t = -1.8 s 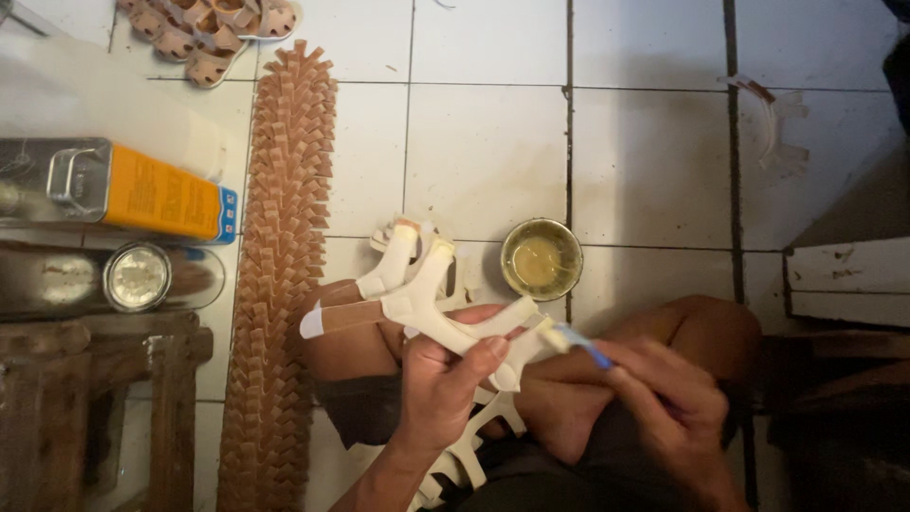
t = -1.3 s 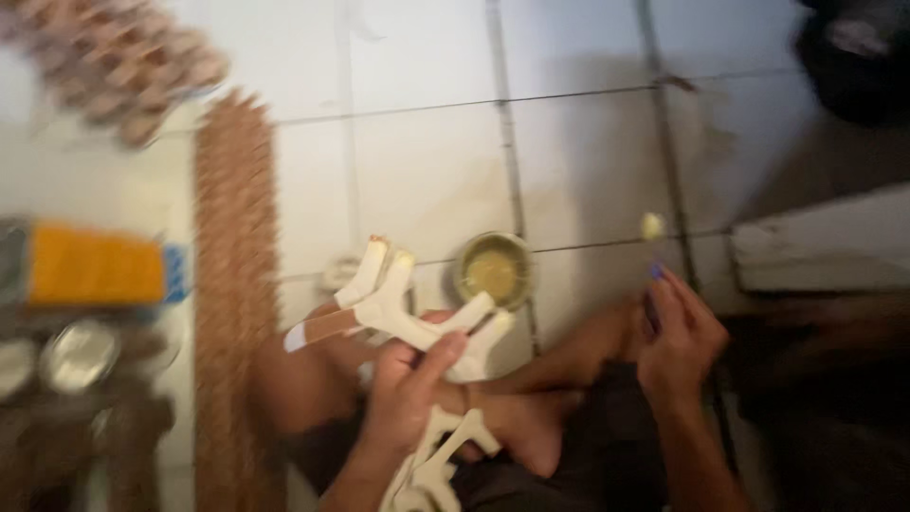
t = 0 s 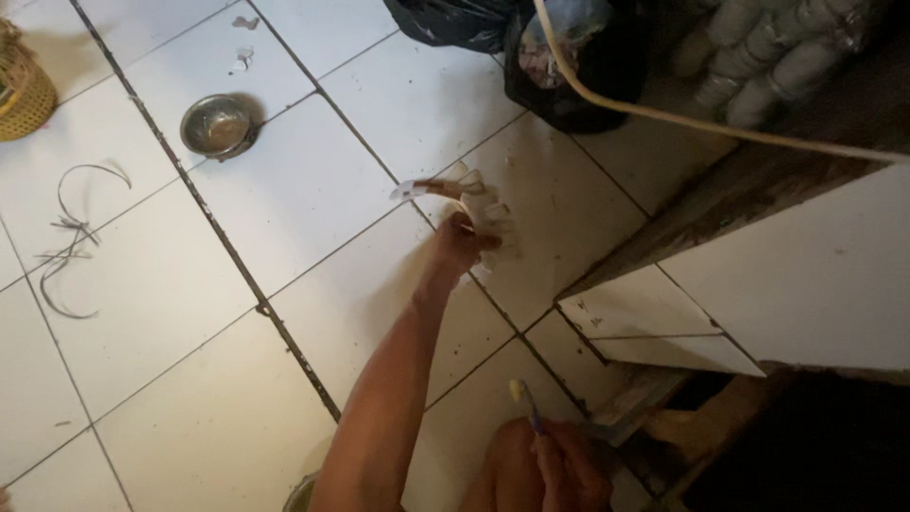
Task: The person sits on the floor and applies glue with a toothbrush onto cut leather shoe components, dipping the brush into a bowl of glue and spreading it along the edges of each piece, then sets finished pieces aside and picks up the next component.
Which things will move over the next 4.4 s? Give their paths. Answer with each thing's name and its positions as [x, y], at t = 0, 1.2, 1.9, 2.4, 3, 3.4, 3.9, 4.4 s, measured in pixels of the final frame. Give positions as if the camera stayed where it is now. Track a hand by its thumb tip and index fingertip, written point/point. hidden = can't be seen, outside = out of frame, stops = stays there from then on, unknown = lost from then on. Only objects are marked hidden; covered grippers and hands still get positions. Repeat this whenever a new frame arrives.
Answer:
blue toothbrush: [535, 420] [533, 412] [541, 365] [503, 402] [504, 400] [500, 407] outside outside
pair of cream leather sandal uppers with brown straps: [476, 209] [468, 202] [431, 259] stops
left hand: [498, 238]/[480, 225] [486, 211]/[458, 209] outside outside outside outside outside outside
right hand: [549, 443]/[542, 428] [547, 420]/[545, 404] [551, 380]/[543, 365] [524, 427]/[517, 405] [518, 418]/[512, 400] [519, 431]/[511, 412] outside outside

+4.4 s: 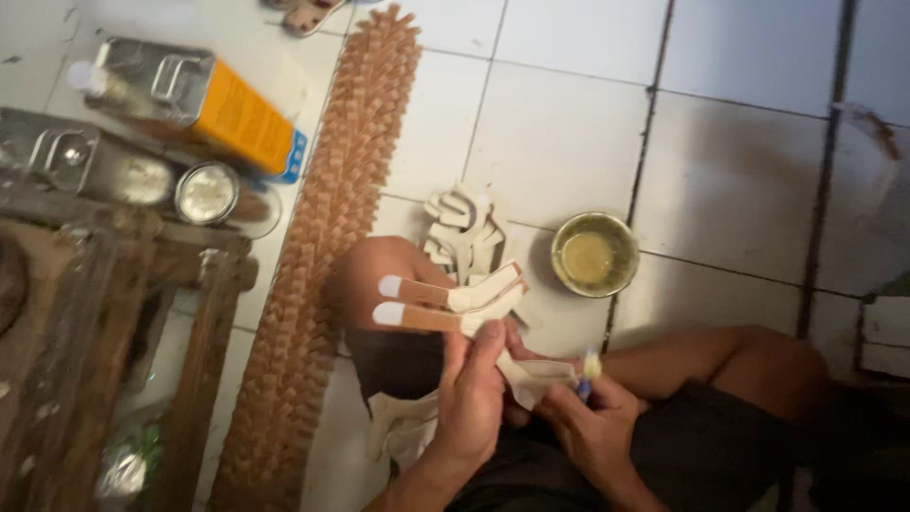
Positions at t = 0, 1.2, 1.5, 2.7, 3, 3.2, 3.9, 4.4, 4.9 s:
blue toothbrush: [584, 385] [630, 330] [621, 357] [599, 321] [643, 326] [616, 308] [624, 314] [632, 320] [678, 290]
pair of cream leather sandal uppers with brown straps: [481, 320] [474, 308] [488, 321] [467, 297] [507, 295] [474, 288] [445, 301] [540, 327] [534, 332]
left hand: [492, 326]/[505, 298] [548, 365]/[554, 350] [563, 378]/[564, 353] [547, 325]/[548, 302] [515, 300]/[528, 291] [472, 281]/[476, 283] [452, 300]/[455, 278] [558, 333]/[568, 296] [554, 339]/[565, 304]
right hand: [553, 388]/[550, 380] [603, 356]/[590, 347] [580, 360]/[591, 354] [561, 326]/[558, 320] [592, 327]/[588, 335] [627, 300]/[607, 288] [766, 305]/[771, 290] [649, 348]/[649, 315] [690, 320]/[691, 292]

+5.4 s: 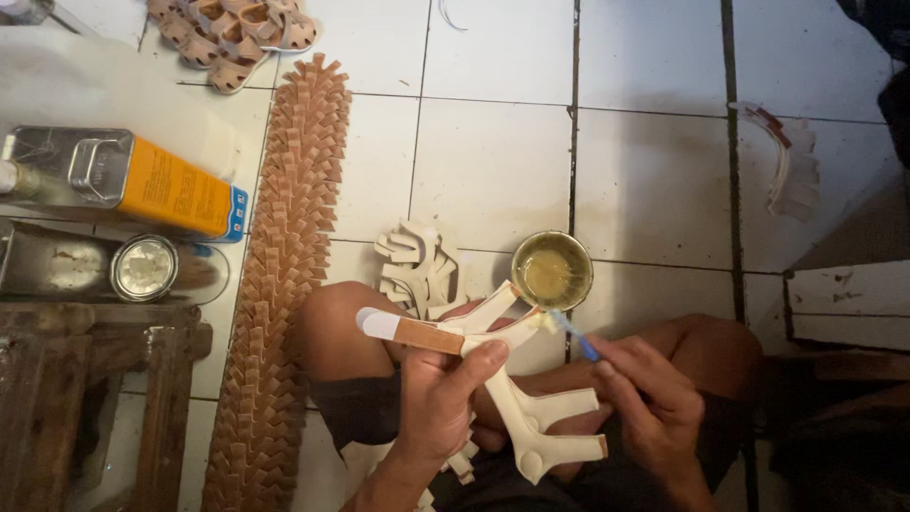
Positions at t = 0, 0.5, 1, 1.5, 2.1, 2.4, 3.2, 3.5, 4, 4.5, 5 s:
blue toothbrush: [583, 343] [578, 321] [655, 356] [592, 345] [599, 341] [623, 312] [584, 347] [586, 331] [638, 354] [625, 345] [677, 313]
pair of cream leather sandal uppers with brown straps: [483, 350] [491, 356] [462, 325] [443, 335] [424, 319] [421, 324] [412, 311] [417, 311] [430, 304] [437, 300] [441, 293]
left hand: [498, 348]/[506, 305] [506, 356]/[513, 315] [471, 320]/[472, 298] [530, 379]/[528, 349] [513, 375]/[520, 336] [514, 372]/[523, 334] [505, 356]/[507, 312] [509, 361]/[514, 319] [518, 352]/[519, 312] [529, 348]/[530, 308] [519, 332]/[518, 304]
right hand: [603, 370]/[596, 342] [609, 354]/[604, 321] [664, 376]/[627, 332] [579, 359]/[573, 335] [613, 368]/[605, 336] [640, 338]/[632, 310] [608, 375]/[602, 344] [614, 360]/[608, 331] [659, 371]/[653, 346] [641, 369]/[639, 339] [685, 333]/[682, 312]

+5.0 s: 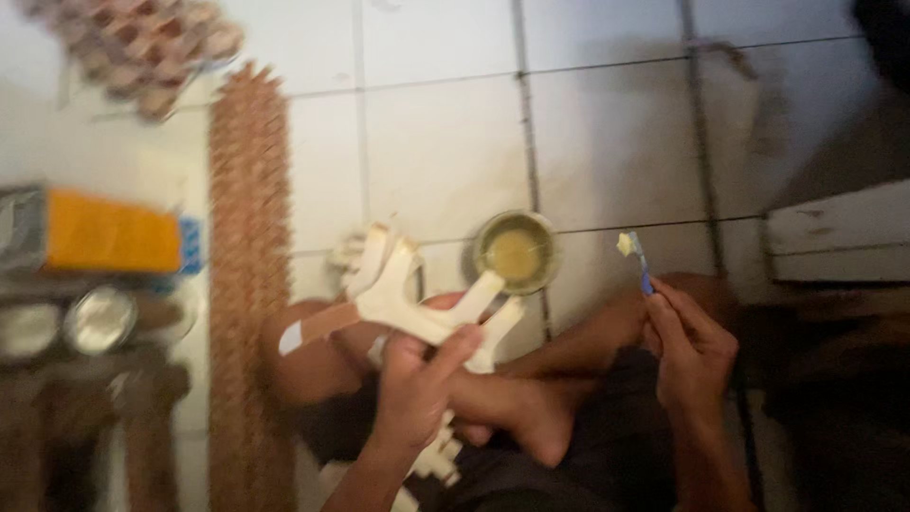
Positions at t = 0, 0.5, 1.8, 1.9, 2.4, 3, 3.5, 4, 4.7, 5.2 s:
blue toothbrush: [646, 280] [659, 282] [657, 281] [663, 279] [660, 266] [718, 275] [701, 274] [701, 272] [717, 249] [724, 227]
pair of cream leather sandal uppers with brown straps: [387, 304] [515, 233] [561, 231] [564, 233] [583, 215] [734, 76] [746, 73] [741, 79] [741, 89] [741, 89]
left hand: [473, 333]/[472, 301] [561, 288]/[554, 268] [609, 251]/[614, 256] [603, 250]/[607, 245] [598, 224]/[604, 213] [706, 102]/[688, 111] [731, 86]/[711, 80] [729, 90]/[703, 89] [639, 164]/[629, 144] [387, 322]/[380, 294]
right hand: [655, 300]/[651, 279] [667, 307]/[662, 288] [623, 279]/[622, 279] [628, 280]/[631, 278] [633, 275]/[634, 276] [710, 286]/[712, 270] [715, 270]/[716, 257] [716, 263]/[715, 252] [715, 261]/[711, 251] [725, 249]/[709, 253]

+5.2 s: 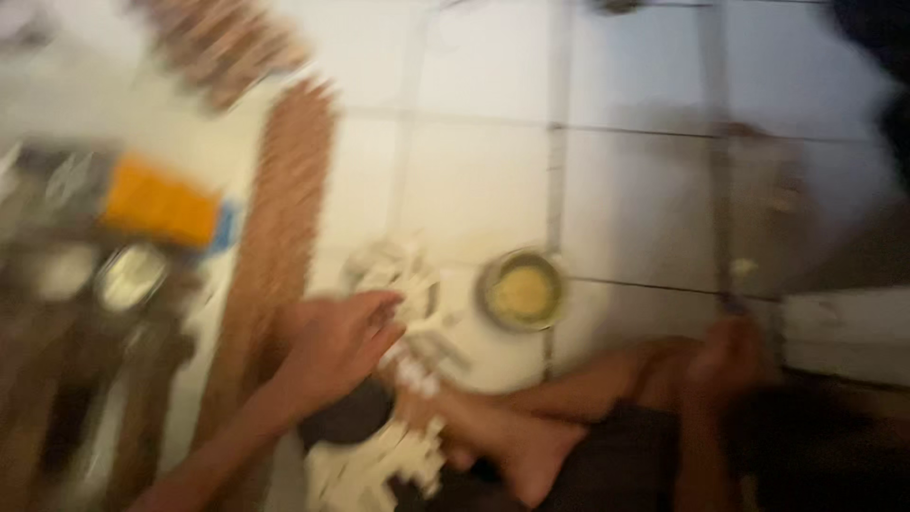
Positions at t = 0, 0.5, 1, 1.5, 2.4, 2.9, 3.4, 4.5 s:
blue toothbrush: [734, 302] [669, 293] [647, 297] [496, 355] [573, 406] [555, 417] [551, 401] [552, 411]
pair of cream leather sandal uppers with brown straps: [391, 448] [391, 448] [384, 441] [352, 456] [433, 389] [432, 376] [414, 378] [392, 387]
left hand: [395, 331]/[393, 304] [389, 470]/[391, 435] [380, 478]/[381, 447] [346, 479]/[359, 441] [428, 386]/[448, 380] [403, 366]/[419, 354] [476, 424]/[481, 401] [474, 439]/[480, 404]
right hand: [731, 323]/[715, 325] [675, 318]/[674, 296] [654, 319]/[646, 307] [504, 364]/[489, 360] [539, 418]/[536, 385] [523, 426]/[522, 436] [523, 420]/[517, 416] [522, 435]/[519, 426]

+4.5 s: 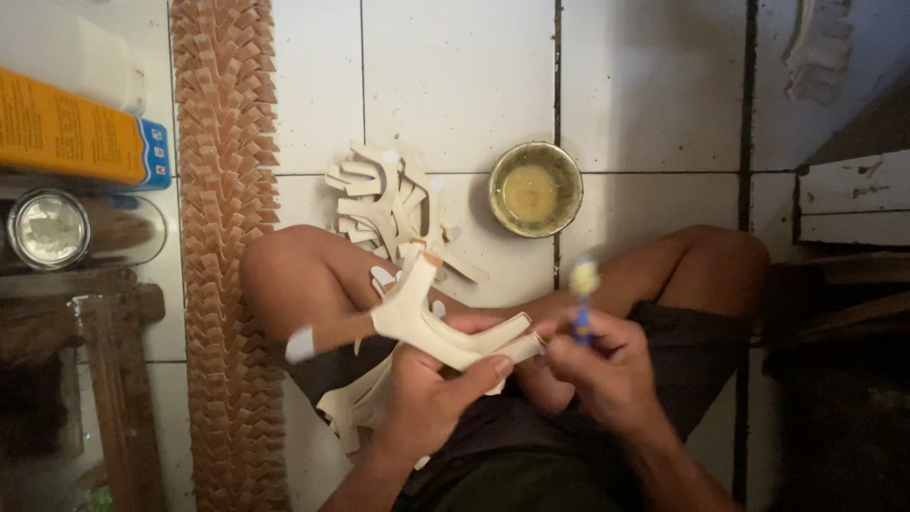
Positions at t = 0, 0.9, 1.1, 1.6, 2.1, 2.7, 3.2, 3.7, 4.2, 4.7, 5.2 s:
blue toothbrush: [582, 321] [575, 327] [573, 323] [569, 331] [699, 291] [594, 329] [591, 309] [585, 294] [583, 257] [571, 199] [750, 253]
pair of cream leather sandal uppers with brown straps: [401, 319] [432, 322] [418, 313] [379, 306] [384, 308] [413, 294] [443, 295] [448, 280] [376, 283] [355, 311] [460, 305]
left hand: [504, 363]/[505, 325] [519, 360]/[520, 326] [517, 360]/[522, 324] [495, 338]/[491, 304] [501, 344]/[501, 306] [515, 327]/[518, 294] [462, 302]/[476, 266] [464, 285]/[470, 270] [373, 284]/[362, 258] [362, 311]/[355, 275] [479, 313]/[481, 280]
right hand: [551, 349]/[546, 340] [540, 340]/[554, 334] [542, 345]/[548, 330] [592, 357]/[575, 326] [670, 309]/[650, 297] [570, 346]/[564, 322] [550, 312]/[552, 323] [551, 297]/[550, 317] [593, 251]/[569, 236] [581, 215]/[578, 203] [771, 284]/[761, 269]

